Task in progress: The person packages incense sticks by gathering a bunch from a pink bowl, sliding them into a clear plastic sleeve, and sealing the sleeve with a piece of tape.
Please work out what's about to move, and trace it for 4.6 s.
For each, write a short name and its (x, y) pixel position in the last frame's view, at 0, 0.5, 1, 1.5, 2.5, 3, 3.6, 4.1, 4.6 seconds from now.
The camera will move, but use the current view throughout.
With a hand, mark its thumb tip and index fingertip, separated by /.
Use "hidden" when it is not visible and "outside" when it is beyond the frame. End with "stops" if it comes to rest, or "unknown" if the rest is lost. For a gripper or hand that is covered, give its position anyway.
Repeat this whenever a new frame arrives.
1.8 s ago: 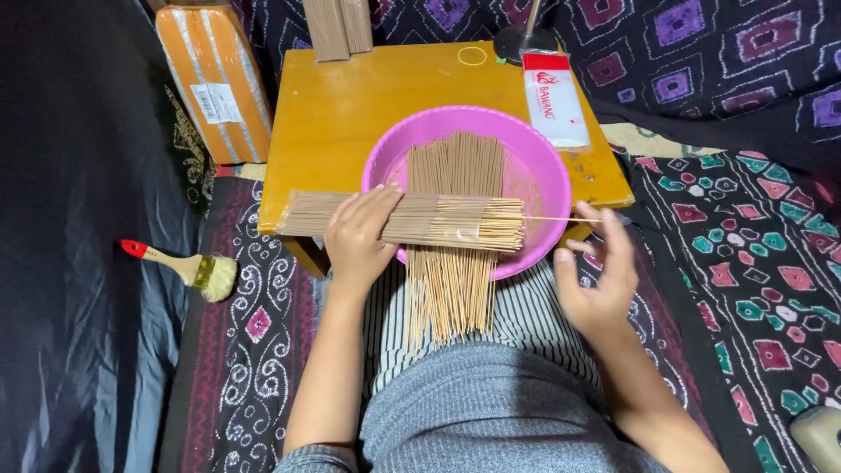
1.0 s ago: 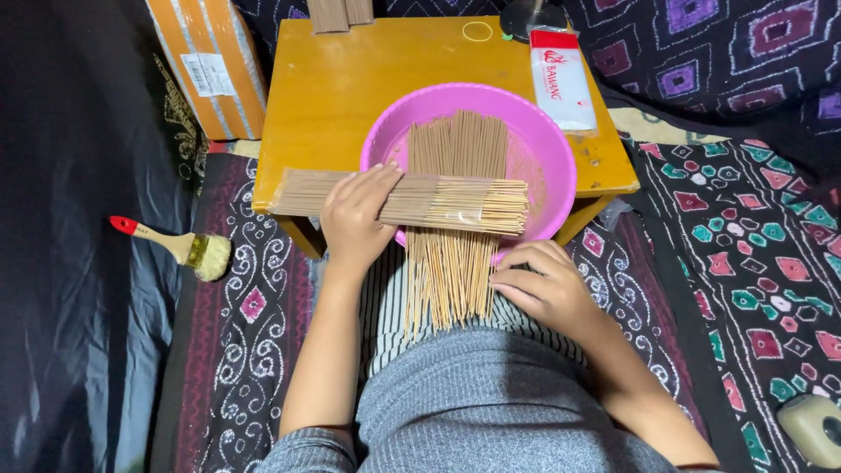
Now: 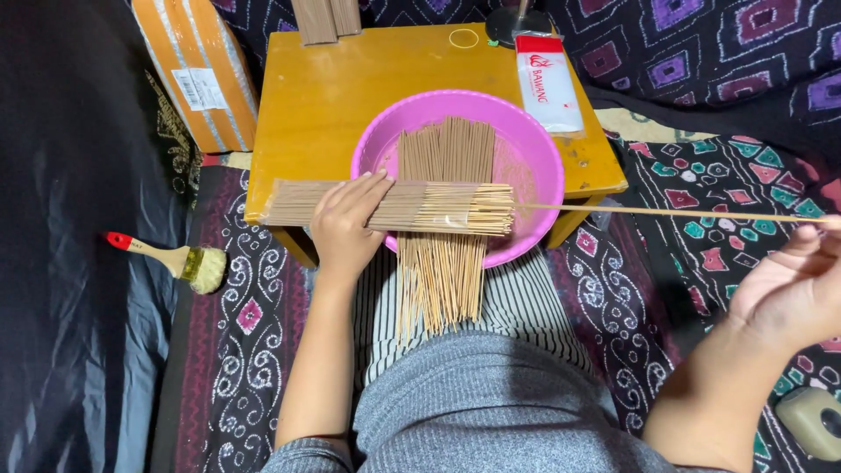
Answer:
single incense stick: (670, 213) (624, 204) (443, 199) hidden hidden hidden hidden hidden hidden
single incense stick: hidden hidden hidden hidden (593, 187) (630, 209) (670, 234) (649, 237) (610, 215)
right hand: outside (734, 210)/(778, 203) (525, 242)/(558, 178) (521, 249)/(534, 215) (668, 213)/(683, 222) unknown

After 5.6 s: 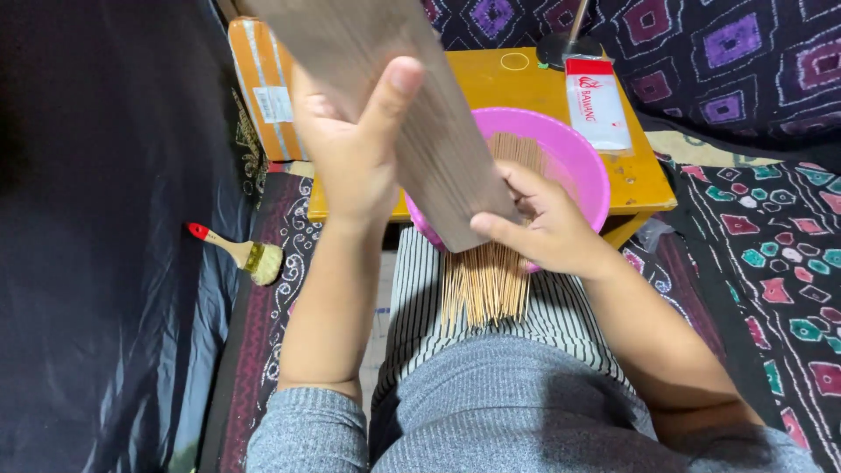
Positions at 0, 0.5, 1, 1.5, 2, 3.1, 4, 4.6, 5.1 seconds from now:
clear plastic sleeve of incense sticks: (388, 85) (503, 106) (584, 235) (669, 252) (642, 242) (590, 211) (596, 203) (586, 200) (588, 205)
pink bowl of incense sticks: (506, 187) (506, 187) (506, 187) (506, 187) (493, 186) (478, 73) stops
left hand: (412, 72)/(349, 29) (553, 140)/(518, 120) (620, 249)/(576, 170) (520, 340)/(528, 310) (424, 225)/(422, 226) (560, 249)/(558, 225) (586, 236)/(577, 212) (567, 243)/(553, 236) (553, 253)/(544, 246)
right hand: (479, 224)/(472, 171) (579, 218)/(582, 198) (587, 314)/(593, 281) (602, 300)/(608, 277) (583, 291)/(595, 265) (569, 236)/(583, 215) (581, 211)/(595, 174) (560, 227)/(570, 193) (565, 223)/(573, 214)

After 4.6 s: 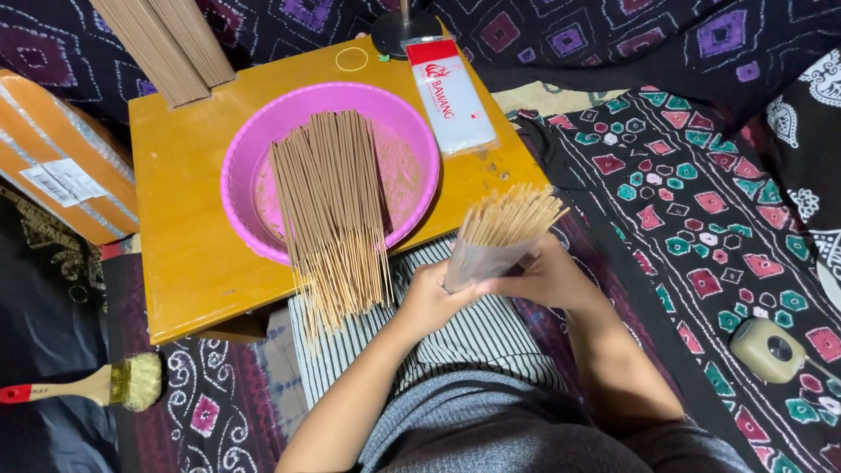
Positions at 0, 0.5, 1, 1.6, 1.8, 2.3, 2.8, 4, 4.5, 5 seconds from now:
clear plastic sleeve of incense sticks: (494, 243) (497, 243) (532, 255) (144, 237) outside (261, 268) (280, 313) (274, 311) (263, 303) (263, 305)
pink bowl of incense sticks: (331, 175) (331, 175) (331, 175) (331, 175) (331, 175) (353, 196) (360, 202) (355, 209) stops
left hand: (489, 290)/(473, 282) (479, 295)/(467, 286) (506, 316)/(485, 267) (369, 334)/(336, 243) (116, 310)/(58, 240) (215, 270)/(216, 238) (252, 286)/(255, 277) (236, 290)/(256, 277) (237, 295)/(240, 275) (241, 295)/(240, 276)
right hand: (479, 286)/(478, 248) (483, 281)/(487, 269) (496, 304)/(503, 286) (488, 208)/(475, 194) (437, 181)/(449, 157) (439, 211)/(447, 186) (463, 220)/(489, 189) unknown

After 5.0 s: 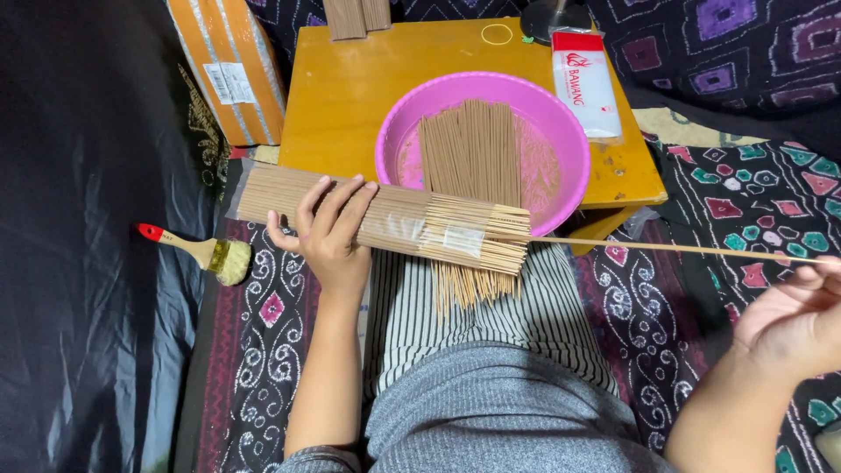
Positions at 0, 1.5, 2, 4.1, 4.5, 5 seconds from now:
clear plastic sleeve of incense sticks: (381, 217) (400, 220) (412, 221) (412, 227) stops
single incense stick: hidden hidden hidden (700, 252) (695, 248) (661, 248)
left hand: (366, 203)/(374, 184) (368, 198)/(388, 185) (380, 204)/(390, 188) (387, 219)/(395, 201) stops
right hand: outside (555, 263)/(560, 241) (529, 273)/(519, 272) outside (801, 272)/outside (732, 266)/(806, 270)

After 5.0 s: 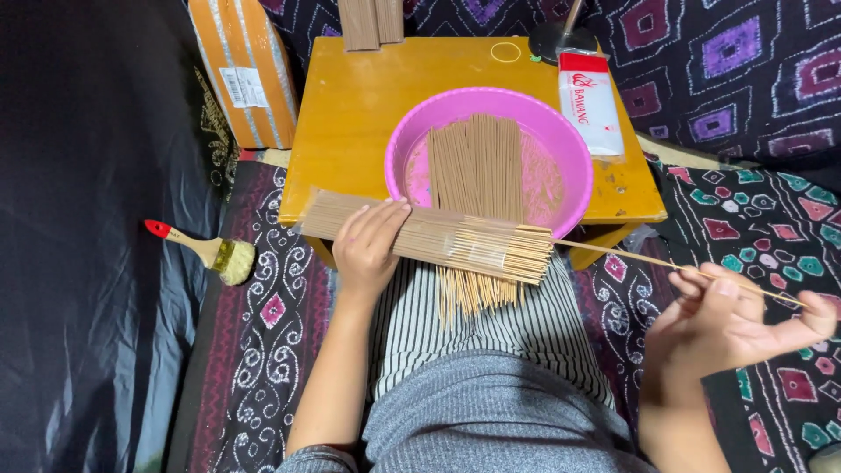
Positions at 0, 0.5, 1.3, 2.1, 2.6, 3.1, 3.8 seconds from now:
clear plastic sleeve of incense sticks: (426, 236) (428, 237) (414, 235) (407, 235) (409, 233) (409, 232) (421, 231)
single incense stick: (664, 263) (512, 243) hidden hidden hidden hidden hidden
single incense stick: hidden hidden hidden hidden hidden (689, 281) (597, 267)
left hand: (403, 225)/(406, 207) (400, 218)/(411, 207) (392, 214)/(401, 208) (394, 222)/(397, 204) (384, 212)/(401, 198) (390, 218)/(394, 198) (397, 220)/(399, 198)
right hand: (733, 282)/(805, 288) (571, 253)/(634, 245) (537, 296)/(532, 291) unknown

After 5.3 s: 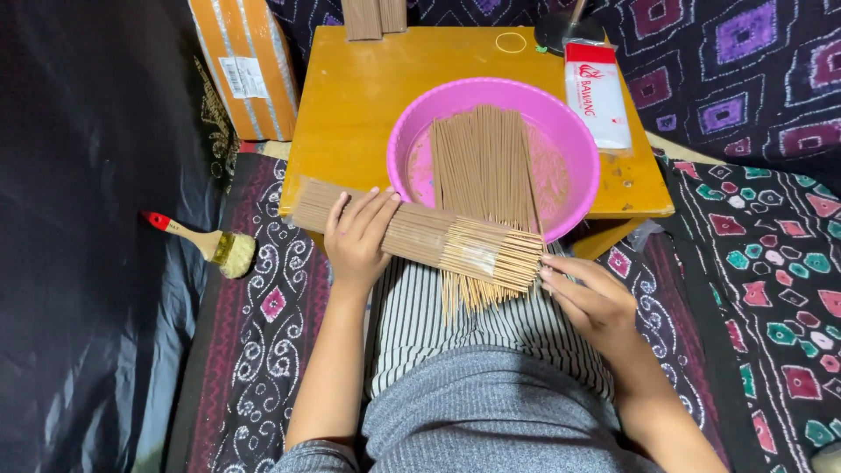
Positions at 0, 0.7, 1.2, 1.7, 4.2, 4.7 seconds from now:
left hand: (395, 212)/(400, 194) (381, 214)/(392, 199) (380, 211)/(389, 196) (387, 217)/(384, 200) (390, 215)/(402, 200) (391, 216)/(403, 200)

